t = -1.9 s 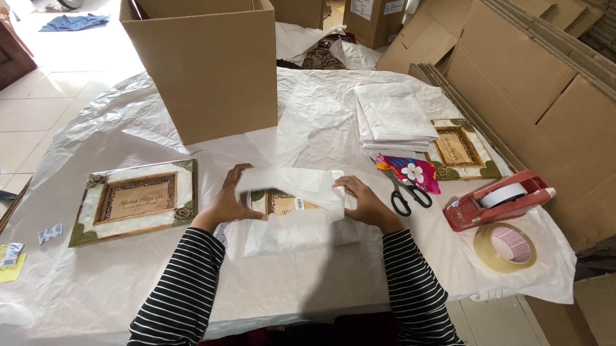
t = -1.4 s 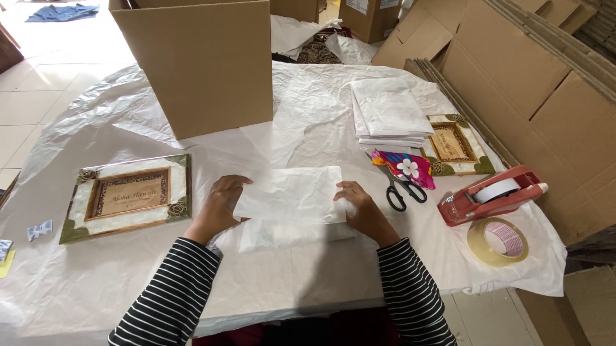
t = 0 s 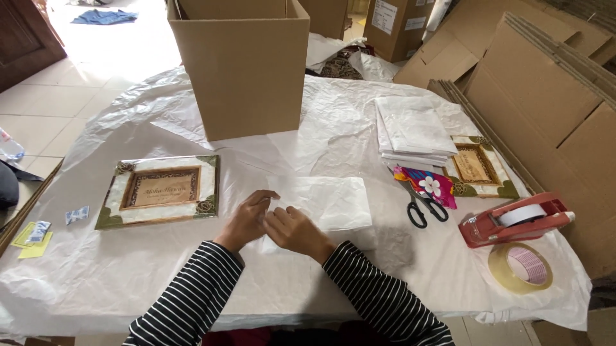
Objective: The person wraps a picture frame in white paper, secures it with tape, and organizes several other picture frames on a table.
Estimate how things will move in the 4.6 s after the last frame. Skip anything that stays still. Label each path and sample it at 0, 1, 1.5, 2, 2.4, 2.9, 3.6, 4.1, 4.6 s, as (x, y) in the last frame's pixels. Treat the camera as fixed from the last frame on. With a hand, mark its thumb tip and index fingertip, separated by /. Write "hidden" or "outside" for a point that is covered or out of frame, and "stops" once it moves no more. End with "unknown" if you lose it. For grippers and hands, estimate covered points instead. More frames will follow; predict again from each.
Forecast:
left hand: (278, 214)/(270, 212) (269, 216)/(267, 212) (273, 219)/(259, 215) (276, 218)/(269, 188) (278, 217)/(267, 186) (275, 216)/(267, 185) (272, 213)/(270, 211) (269, 219)/(267, 219) (265, 214)/(266, 217)

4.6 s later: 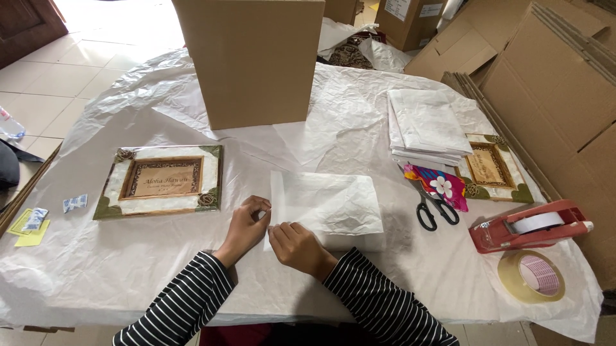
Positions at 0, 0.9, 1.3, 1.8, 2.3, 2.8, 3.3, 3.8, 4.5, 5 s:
left hand: (270, 212)/(271, 215) (268, 207)/(269, 217) (275, 204)/(271, 221) (275, 206)/(267, 217) (273, 205)/(267, 216) (273, 209)/(269, 197) (342, 196)/(342, 176) (343, 201)/(343, 180) (343, 201)/(344, 181) (348, 219)/(350, 186)
right hand: (270, 233)/(271, 234) (269, 235)/(274, 237) (272, 233)/(277, 238) (277, 231)/(281, 237) (276, 241)/(277, 244) (283, 249)/(273, 237) (282, 251)/(284, 256) (377, 208)/(379, 208) (374, 212)/(377, 204) (374, 212)/(376, 206)

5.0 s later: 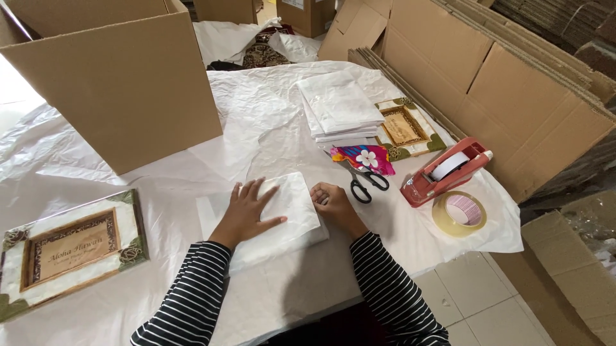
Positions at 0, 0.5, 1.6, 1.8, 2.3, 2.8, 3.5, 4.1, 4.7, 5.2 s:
left hand: (284, 220)/(278, 188) (307, 255)/(314, 217) (307, 250)/(317, 219) (312, 240)/(317, 217) (309, 229)/(315, 222) (311, 227)/(318, 218) (322, 243)/(325, 222) (289, 221)/(289, 205) (254, 246)/(248, 218) (247, 254)/(253, 228)
right hand: (309, 205)/(310, 198) (305, 190)/(303, 172) (313, 190)/(318, 190) (313, 204)/(313, 201) (314, 205)/(315, 201) (314, 204)/(319, 199) (305, 185)/(306, 172) (284, 219)/(285, 184) (282, 238)/(281, 196) (302, 252)/(295, 217)

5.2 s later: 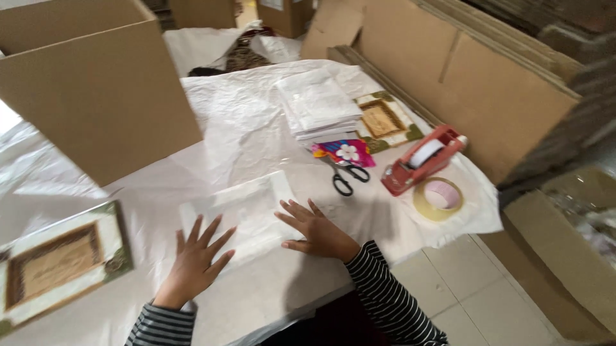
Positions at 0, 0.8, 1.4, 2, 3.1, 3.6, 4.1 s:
right hand: (285, 247)/(276, 213) (399, 170)/(407, 158) (404, 163)/(404, 158) (395, 166)/(397, 164) (395, 166)/(398, 167) (396, 163)/(392, 164) (396, 163)/(389, 169)

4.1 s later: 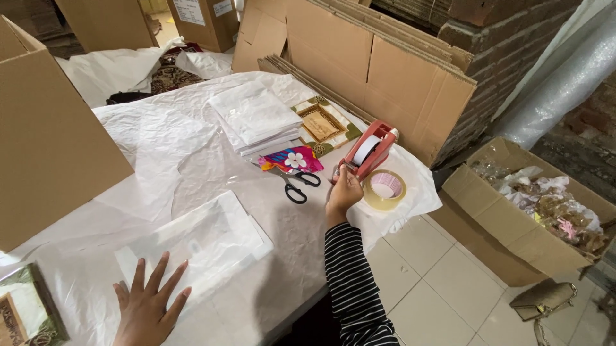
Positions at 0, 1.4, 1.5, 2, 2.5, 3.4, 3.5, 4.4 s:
white wrapping paper sheet: (196, 250) (195, 251) (194, 252) (195, 251) (195, 253) (190, 257) (188, 258) (184, 250)
piece of clear tape: hidden hidden hidden hidden (336, 173) (191, 280) (191, 283) (184, 278)
left hand: (184, 292)/(184, 263) (185, 292)/(185, 263) (185, 293)/(185, 264) (185, 292)/(185, 264) (185, 291)/(186, 264) (182, 301)/(199, 286) (183, 302)/(197, 289) (185, 285)/(187, 282)
right hand: (342, 165)/(337, 172) (342, 170)/(340, 174) (342, 169)/(340, 173) (344, 169)/(339, 172) (340, 172)/(335, 174) (208, 286)/(190, 280) (208, 287)/(188, 283) (222, 285)/(180, 278)

